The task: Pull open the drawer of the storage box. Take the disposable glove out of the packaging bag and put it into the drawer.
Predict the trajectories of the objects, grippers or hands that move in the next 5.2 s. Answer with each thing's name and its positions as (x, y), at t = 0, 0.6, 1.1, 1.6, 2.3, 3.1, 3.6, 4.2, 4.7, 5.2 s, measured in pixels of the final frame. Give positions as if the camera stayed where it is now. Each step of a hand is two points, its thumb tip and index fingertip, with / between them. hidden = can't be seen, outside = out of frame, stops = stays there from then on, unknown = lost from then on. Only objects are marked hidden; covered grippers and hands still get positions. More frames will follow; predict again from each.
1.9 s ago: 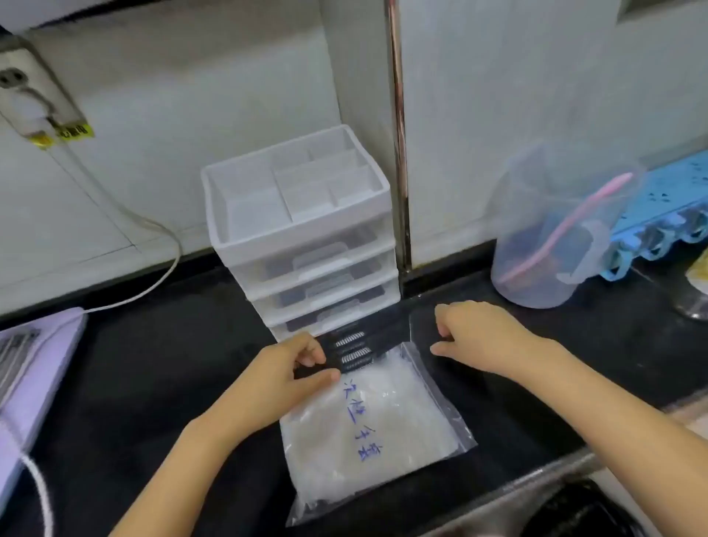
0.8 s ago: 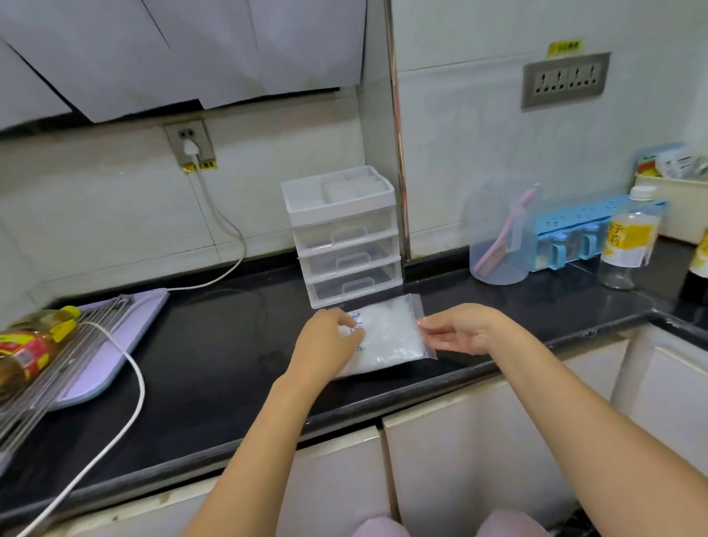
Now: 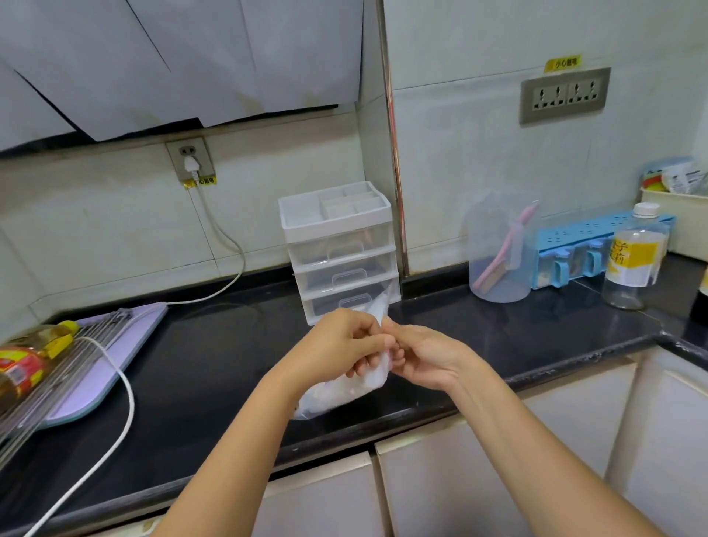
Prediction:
clear glove bag with blue writing: (345, 374) (359, 354) (353, 365) (354, 371) (345, 376) (331, 377) (331, 377) (331, 377) (336, 375) (338, 378)
clear plastic drawer: (346, 275) (346, 275) (346, 275) (346, 275) (346, 275) (345, 270) (347, 277) (348, 292) stops
left hand: (394, 337)/(382, 357) (367, 322)/(355, 345) (357, 326)/(348, 347) (322, 362)/(323, 347) (313, 373)/(317, 363) (322, 271)/(314, 233) (317, 250)/(310, 231) (314, 270)/(299, 248) (306, 359)/(303, 347) (298, 361)/(304, 388)
right hand: (377, 321)/(369, 337) (385, 332)/(388, 342) (396, 329)/(389, 328) (400, 332)/(403, 350) (405, 322)/(402, 327) (360, 277)/(354, 275) (367, 303)/(358, 289) (390, 325)/(379, 323) (368, 360)/(372, 369) (378, 353)/(374, 353)

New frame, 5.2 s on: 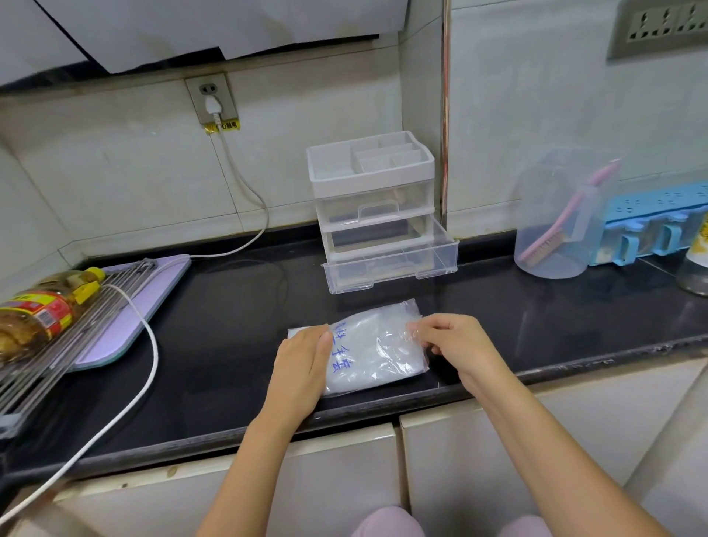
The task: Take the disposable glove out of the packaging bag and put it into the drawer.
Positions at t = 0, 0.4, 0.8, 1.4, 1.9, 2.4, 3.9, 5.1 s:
clear disposable glove: (407, 334) (430, 319) (473, 292) (490, 306) (415, 271) (358, 244) (384, 254) (378, 251)
left hand: (323, 329)/(328, 357) (331, 341)/(334, 330) (332, 342)/(332, 330) (396, 245)/(424, 263) (387, 226)/(391, 231) (381, 204)/(376, 212) (382, 266)/(380, 246) (372, 262)/(357, 272)
right hand: (410, 327)/(406, 327) (455, 308)/(451, 308) (534, 272)/(525, 261) (422, 219)/(421, 228) (428, 228)/(434, 246) (366, 199)/(377, 206) (394, 252)/(379, 251) (408, 261)/(421, 288)

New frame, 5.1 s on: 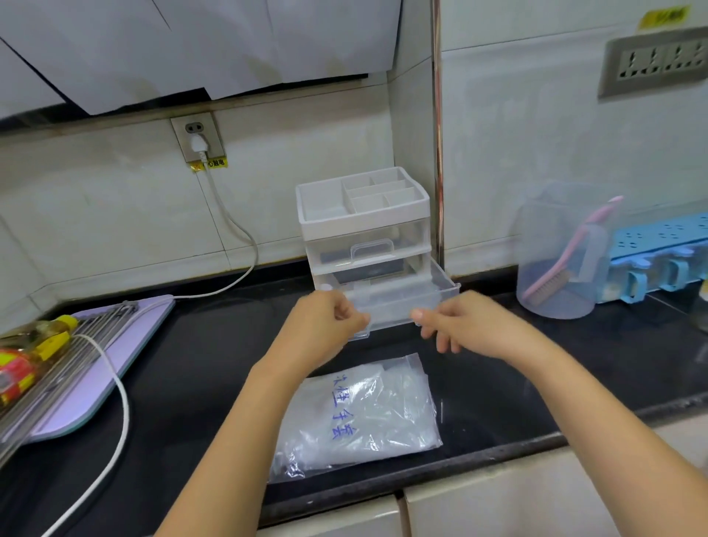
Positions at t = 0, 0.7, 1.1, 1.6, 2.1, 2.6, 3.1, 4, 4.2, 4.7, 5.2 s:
clear glove bag with blue writing: (356, 416) (361, 408) (363, 408) (363, 408) (364, 406) (369, 405) (358, 413) stops
clear disposable glove: hidden hidden hidden (415, 392) (453, 383) (481, 395) (511, 347) (391, 282) (372, 234) (359, 198) (381, 287)
left hand: (368, 313)/(352, 325) (302, 378)/(321, 395) (300, 383)/(317, 398) (301, 384)/(318, 402) (305, 388)/(315, 405) (356, 370)/(352, 350) (477, 344)/(475, 321) (356, 253)/(345, 249) (339, 209)/(334, 206) (326, 198)/(327, 190) (350, 296)/(356, 297)
right hand: (408, 313)/(423, 341) (414, 374)/(396, 382) (398, 407)/(390, 386) (420, 399)/(420, 395) (479, 348)/(477, 348) (487, 361)/(505, 343) (480, 324)/(434, 266) (431, 250)/(425, 238) (408, 216)/(408, 209) (415, 184)/(415, 180) (421, 275)/(417, 283)

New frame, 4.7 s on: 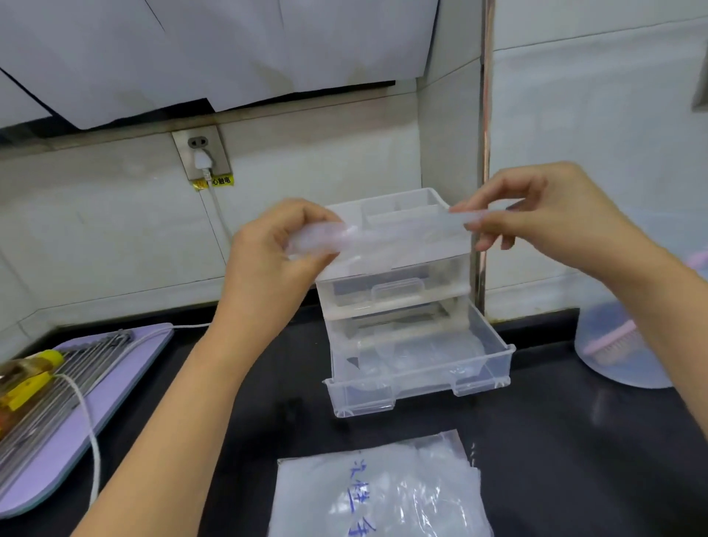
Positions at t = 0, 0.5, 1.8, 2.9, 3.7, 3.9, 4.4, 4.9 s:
clear disposable glove: (387, 238) (409, 338) (414, 355) (409, 368) stops
clear disposable glove: hidden hidden hidden hidden (458, 510) (467, 506) (470, 514) (476, 508)
left hand: (344, 240)/(346, 231) (370, 351)/(378, 353) (396, 365)/(384, 349) outside/(443, 450) outside/(443, 450) outside/(439, 448) outside/(482, 453) outside/(478, 454)
right hand: (462, 223)/(464, 217) (460, 326)/(456, 339) (440, 368)/(416, 335) (475, 522)/(473, 517) (469, 497)/(473, 510) (495, 485)/(488, 494) (464, 505)/(491, 529) (491, 489)/(485, 496)

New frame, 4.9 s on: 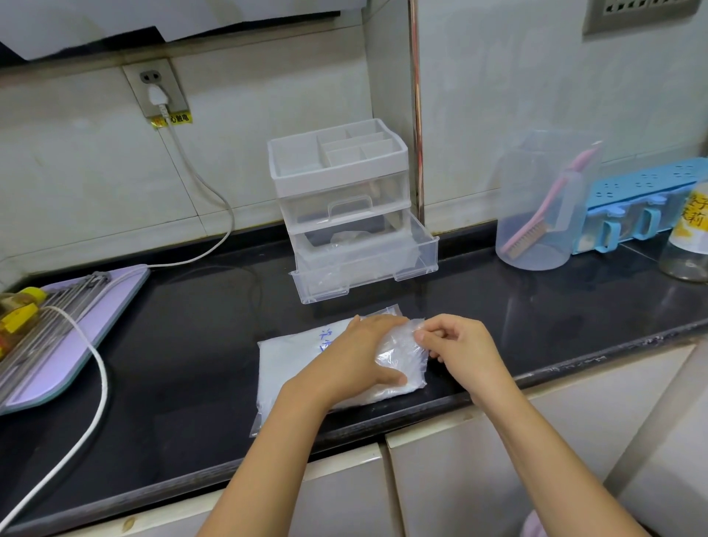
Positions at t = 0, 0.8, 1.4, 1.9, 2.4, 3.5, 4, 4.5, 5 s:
clear disposable glove: (407, 347) (468, 266) (449, 258) (386, 228) (339, 152) (358, 251) (369, 258) (371, 251) (358, 254)
left hand: (408, 375)/(409, 313) (405, 375)/(400, 308) (424, 256)/(429, 246) (357, 226)/(358, 223) (293, 149)/(287, 150) (324, 263)/(340, 269) (362, 264)/(359, 260) (365, 259)/(346, 240) (400, 308)/(387, 308)
right hand: (418, 334)/(413, 337) (486, 200)/(483, 200) (413, 190)/(410, 191) (398, 179)/(388, 170) (378, 126)/(378, 119) (377, 255)/(359, 252) (381, 257)/(356, 252) (366, 235)/(369, 228) (416, 310)/(426, 318)

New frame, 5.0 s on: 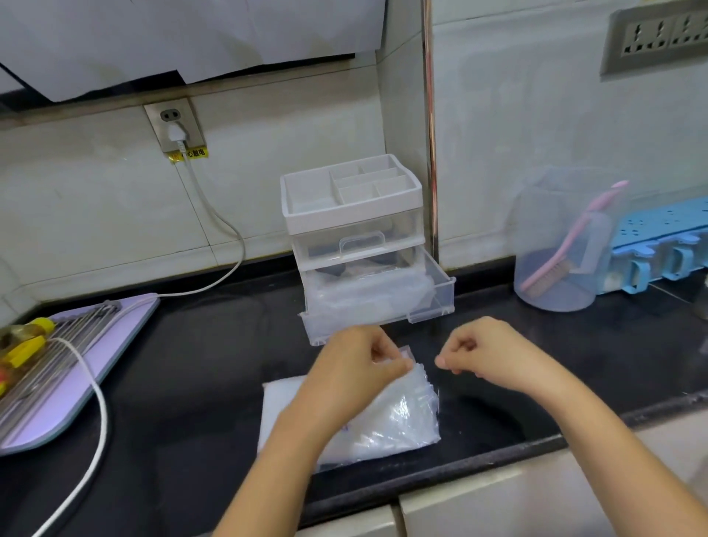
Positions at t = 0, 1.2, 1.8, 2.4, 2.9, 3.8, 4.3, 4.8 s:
clear disposable glove: hidden (446, 376) (478, 363) (522, 302) (466, 277) (342, 216) (366, 260) (383, 278)
left hand: (415, 360)/(401, 360) (431, 419)/(425, 361) (468, 368)/(451, 324) (490, 379)/(470, 327) (439, 257)/(431, 253) (305, 187)/(304, 190) (350, 280)/(344, 281) (361, 302)/(358, 302)
right hand: (432, 360)/(443, 369) (479, 356)/(485, 382) (492, 359)/(486, 350) (555, 274)/(544, 270) (463, 207)/(446, 194) (364, 156)/(366, 154) (406, 252)/(404, 256) (401, 240)/(386, 259)

